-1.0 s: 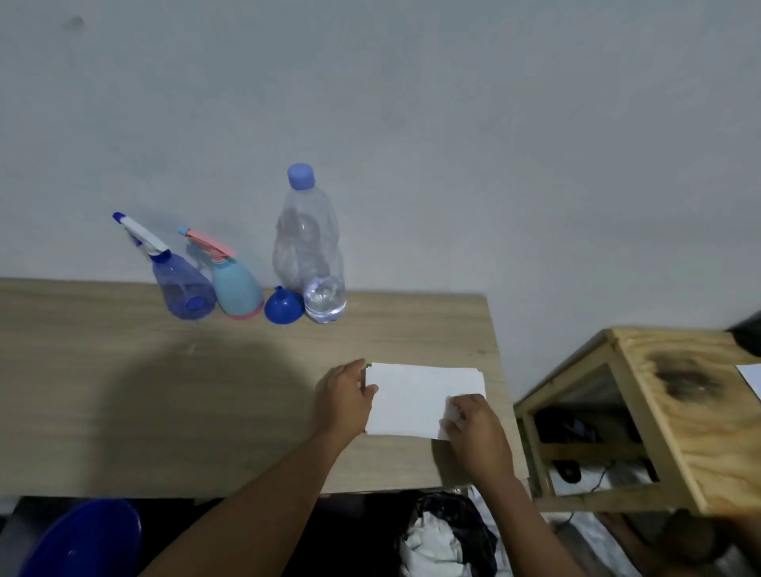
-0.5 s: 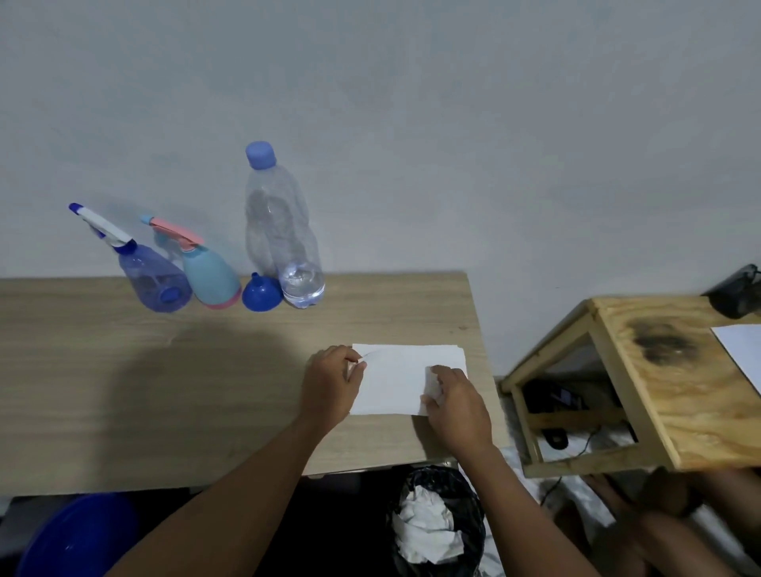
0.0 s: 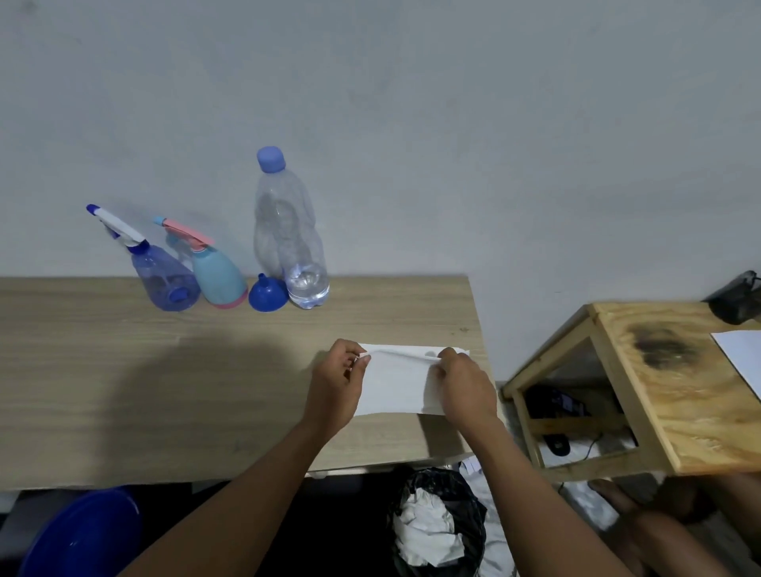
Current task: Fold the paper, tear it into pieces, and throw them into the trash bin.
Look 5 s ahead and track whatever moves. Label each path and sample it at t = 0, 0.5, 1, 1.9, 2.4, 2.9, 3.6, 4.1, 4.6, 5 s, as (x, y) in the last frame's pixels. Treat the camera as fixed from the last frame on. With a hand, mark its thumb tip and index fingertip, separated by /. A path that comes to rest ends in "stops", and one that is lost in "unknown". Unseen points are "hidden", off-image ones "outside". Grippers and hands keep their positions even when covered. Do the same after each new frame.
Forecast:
white paper towel sheet: (410, 379) (405, 380) (405, 382) (394, 372) (376, 349) (270, 365) (127, 370) (121, 359) (128, 357) (224, 358)
left hand: (364, 358)/(361, 358) (358, 356)/(355, 354) (361, 375)/(357, 374) (363, 376)/(360, 356) (327, 333)/(327, 334) (208, 372)/(208, 351) (47, 388)/(59, 356) (68, 370)/(66, 340) (89, 376)/(104, 349) (195, 381)/(202, 350)
right hand: (449, 364)/(440, 358) (457, 369)/(453, 359) (451, 376)/(452, 362) (424, 363)/(417, 362) (415, 351)/(422, 355) (317, 354)/(310, 353) (156, 390)/(160, 349) (136, 367)/(145, 340) (115, 379)/(129, 351) (207, 377)/(228, 351)

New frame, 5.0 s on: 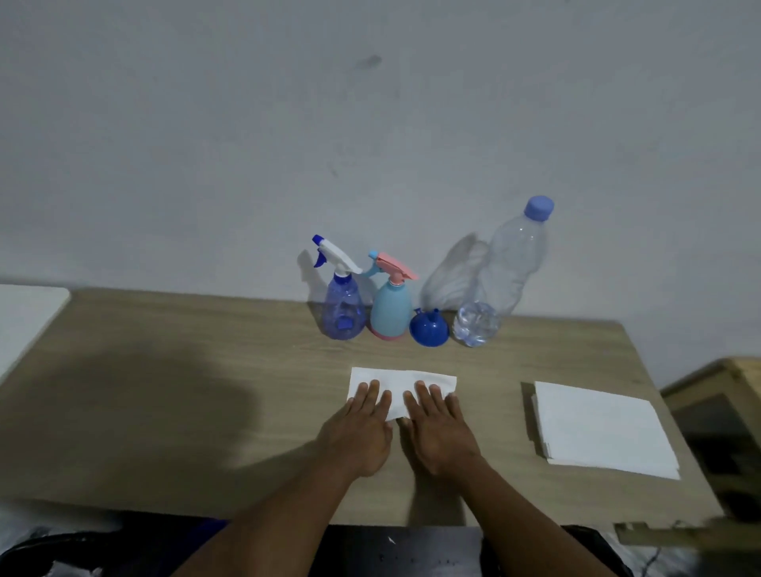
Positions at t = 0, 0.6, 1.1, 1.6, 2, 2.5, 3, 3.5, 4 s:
white paper towel sheet: (400, 393) (435, 483) (320, 422) (309, 376) (325, 375) (454, 423) (458, 495) outside outside
left hand: (390, 418)/(387, 384) (400, 545)/(411, 508) (296, 452)/(302, 413) (292, 393)/(296, 368) (306, 394)/(306, 363) (436, 446)/(433, 410) (432, 514)/(438, 482) outside outside
right hand: (405, 415)/(411, 387) (434, 528)/(447, 528) (317, 466)/(332, 439) (307, 397)/(314, 363) (332, 400)/(336, 363) (464, 453)/(466, 414) (480, 520)/(466, 500) outside outside

